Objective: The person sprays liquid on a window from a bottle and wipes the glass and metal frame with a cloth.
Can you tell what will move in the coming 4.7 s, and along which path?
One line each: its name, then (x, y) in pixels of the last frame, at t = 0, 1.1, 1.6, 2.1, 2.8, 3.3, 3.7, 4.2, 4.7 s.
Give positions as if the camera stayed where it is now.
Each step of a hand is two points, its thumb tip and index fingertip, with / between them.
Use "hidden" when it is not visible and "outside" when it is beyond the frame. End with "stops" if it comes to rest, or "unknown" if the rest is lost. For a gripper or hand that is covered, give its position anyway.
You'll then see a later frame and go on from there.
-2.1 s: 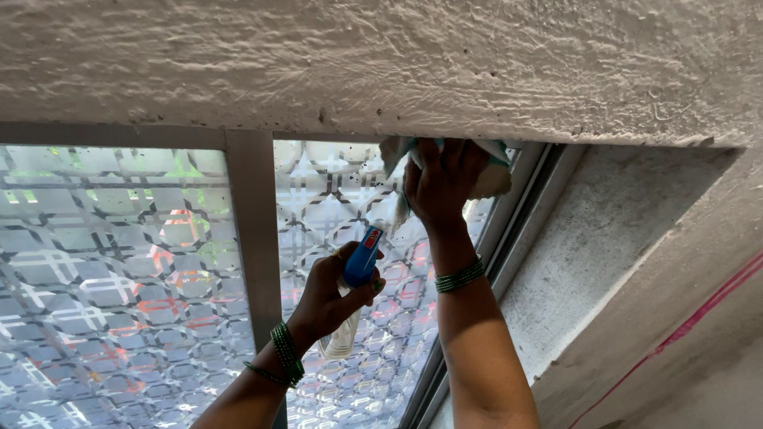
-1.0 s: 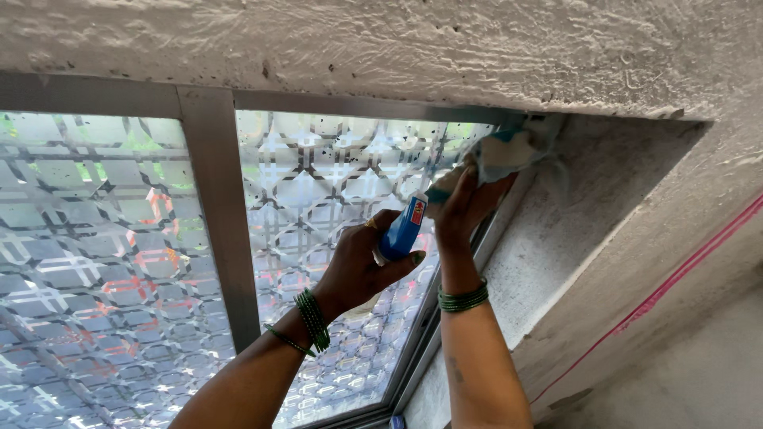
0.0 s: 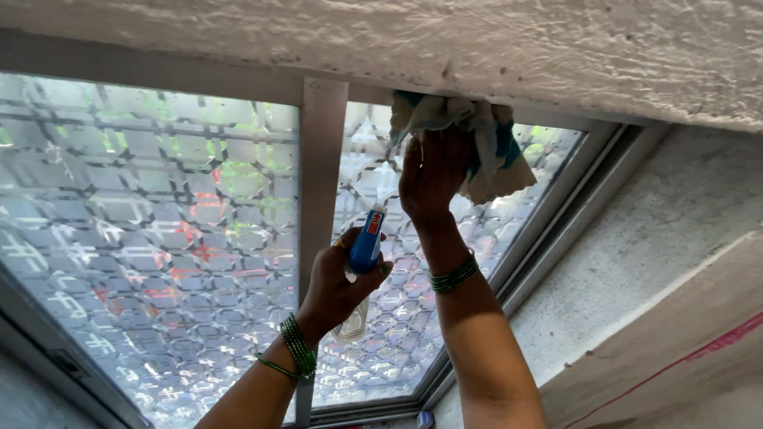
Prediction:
clear spray bottle with blue head: (361, 261) (319, 270) (315, 263) (328, 269) (392, 286) (448, 301) (465, 310) (454, 300) (461, 304)
white and teal cloth: (465, 137) (368, 171) (350, 110) (419, 131) (615, 155) (626, 184) (583, 229) (569, 171) (531, 229)
left hand: (390, 269)/(381, 244) (346, 276)/(333, 253) (344, 268)/(334, 239) (357, 275)/(349, 248) (418, 296)/(403, 269) (473, 311)/(458, 281) (490, 323)/(478, 287) (482, 312)/(466, 279) (483, 318)/(473, 284)
right hand: (413, 143)/(426, 121) (326, 202)/(326, 179) (322, 133)/(327, 93) (395, 130)/(435, 95) (586, 159)/(626, 128) (588, 205)/(621, 171) (564, 249)/(583, 217) (537, 177)/(567, 152) (509, 234)/(540, 215)

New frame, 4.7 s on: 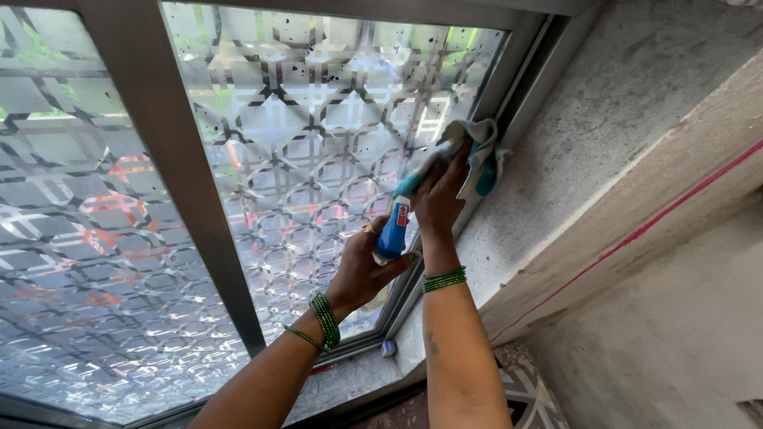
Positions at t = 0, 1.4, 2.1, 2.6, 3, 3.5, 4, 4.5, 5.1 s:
clear spray bottle with blue head: (390, 247) (414, 261) (427, 263) (435, 262) (437, 262) (435, 273) (426, 273) stops
white and teal cloth: (459, 155) (470, 175) (498, 179) (572, 70) (537, 130) (462, 249) (503, 159) (451, 229) (477, 172)
left hand: (413, 257)/(401, 224) (438, 274)/(425, 240) (450, 278)/(438, 234) (462, 276)/(448, 230) (461, 277)/(448, 231) (456, 289)/(448, 245) (449, 287)/(438, 244) stops
right hand: (438, 164)/(467, 138) (444, 203)/(468, 172) (473, 196)/(492, 175) (529, 97)/(566, 55) (499, 158)/(514, 121) (437, 259)/(446, 242) (470, 178)/(488, 153) (433, 243)/(443, 225) (459, 195)/(466, 175)

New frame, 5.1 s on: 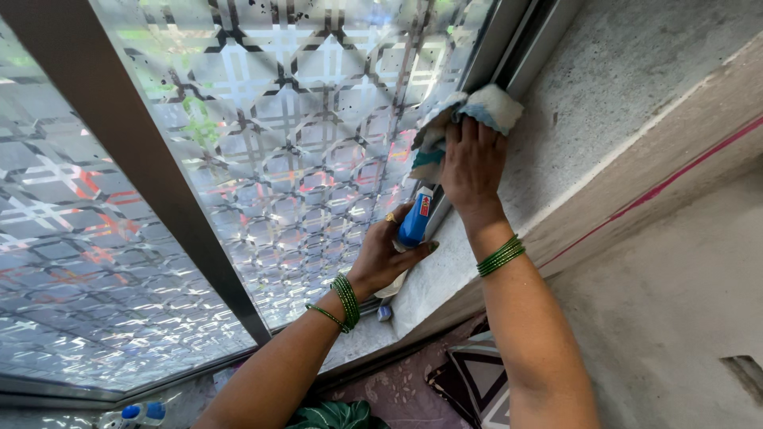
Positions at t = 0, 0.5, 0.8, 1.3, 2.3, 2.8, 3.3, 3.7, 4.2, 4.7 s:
clear spray bottle with blue head: (410, 235) (416, 235) (417, 236) (420, 236) (418, 240) (398, 234) (321, 231) (261, 238) (217, 244) (209, 244)
white and teal cloth: (465, 122) (444, 159) (437, 190) (544, 77) (449, 195) (459, 141) outside outside outside (189, 2)
left hand: (434, 247)/(419, 204) (440, 246)/(430, 206) (440, 251)/(432, 210) (445, 249)/(432, 207) (439, 254)/(428, 210) (419, 248)/(412, 205) (353, 242)/(330, 193) (293, 247)/(275, 199) (247, 251)/(224, 205) (236, 253)/(228, 215)
right hand: (446, 148)/(454, 125) (434, 187)/(438, 165) (424, 209)/(434, 190) (508, 101)/(536, 64) (420, 213)/(443, 190) (448, 160)/(486, 132) outside outside outside outside

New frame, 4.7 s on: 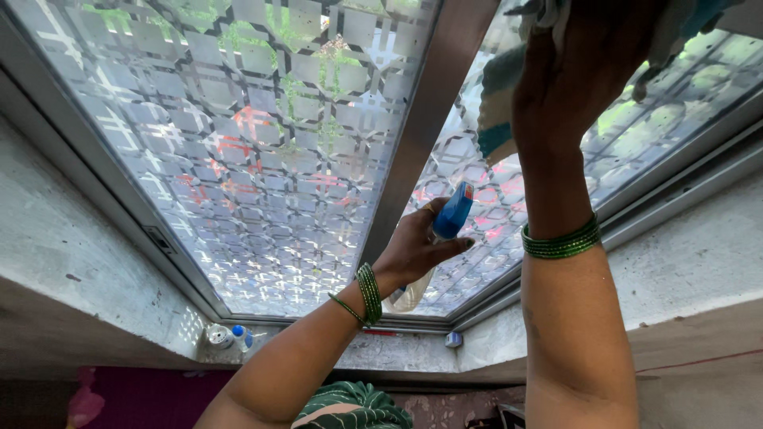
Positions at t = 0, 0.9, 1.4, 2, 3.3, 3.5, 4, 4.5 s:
clear spray bottle with blue head: (445, 226) (485, 274) (427, 223) (402, 205) (393, 222) (396, 222) (392, 223) (390, 226)
white and teal cloth: (572, 48) (590, 34) (525, 87) (461, 163) (459, 156) (464, 154) (485, 88) (450, 143)
left hand: (473, 244)/(463, 209) (507, 302)/(505, 259) (450, 242)/(438, 216) (427, 220)/(418, 190) (420, 233)/(410, 195) (422, 234)/(411, 194) (419, 233)/(406, 194) (414, 237)/(403, 200)
right hand: (544, 28)/outside (559, 39)/outside (518, 79)/(533, 52) (455, 159)/(460, 147) (417, 164)/(455, 150) (415, 166)/(462, 140) (452, 96)/(490, 64) (424, 159)/(446, 134)

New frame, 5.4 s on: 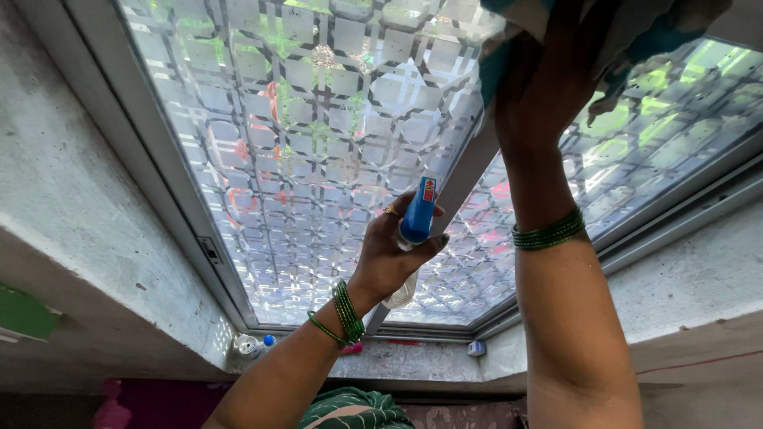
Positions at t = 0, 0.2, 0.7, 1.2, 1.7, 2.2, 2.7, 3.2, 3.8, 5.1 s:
clear spray bottle with blue head: (414, 230) (402, 228) (386, 229) (372, 219) (399, 212) (431, 218) (413, 226) (415, 247) (406, 261) (403, 266)
white and teal cloth: (578, 36) (570, 44) (500, 24) (444, 15) (416, 22) (500, 56) (468, 93) (439, 163) (486, 163) (440, 204)
left hand: (444, 241)/(434, 207) (432, 240)/(422, 205) (414, 242)/(404, 199) (401, 230)/(391, 185) (429, 224)/(420, 181) (465, 228)/(452, 188) (443, 234)/(429, 199) (442, 257)/(429, 222) (433, 271)/(423, 235) (426, 274)/(416, 240)
right hand: (537, 44)/outside (510, 24)/outside (457, 12)/outside outside (430, 5)/outside (486, 53)/(494, 14) (444, 121)/(465, 74) (437, 185)/(443, 157) (474, 179)/(521, 155) (437, 219)/(472, 199)

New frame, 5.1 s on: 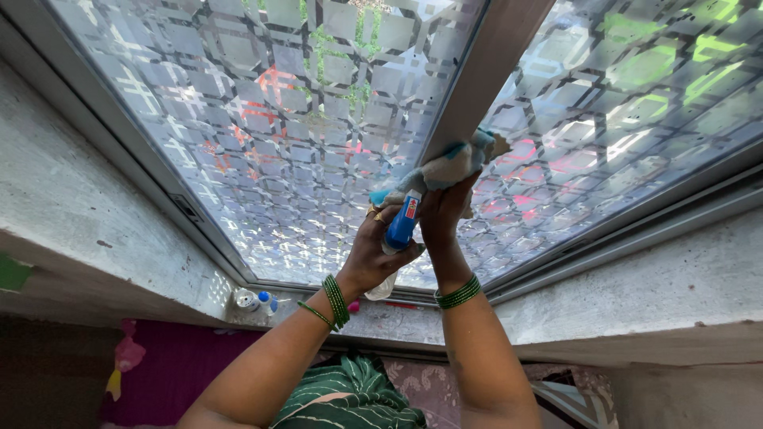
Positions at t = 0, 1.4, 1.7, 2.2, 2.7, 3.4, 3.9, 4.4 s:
clear spray bottle with blue head: (397, 237) (393, 263) (398, 270) (397, 281) (401, 264) (372, 241) (372, 248) (376, 254)
white and teal cloth: (444, 167) (424, 198) (427, 212) (435, 183) (416, 179) (408, 150) (410, 177) (408, 196)
left hand: (421, 248)/(413, 209) (412, 274)/(406, 243) (419, 281)/(418, 247) (420, 287)/(417, 258) (425, 268)/(416, 234) (397, 245)/(386, 208) (394, 260)/(393, 240) (396, 267)/(387, 228)
right hand: (440, 183)/(481, 163) (426, 207)/(445, 184) (429, 220)/(429, 200) (435, 202)/(453, 167) (422, 197)/(433, 151) (402, 166)/(440, 137) (397, 191)/(428, 165) (405, 201)/(422, 182)

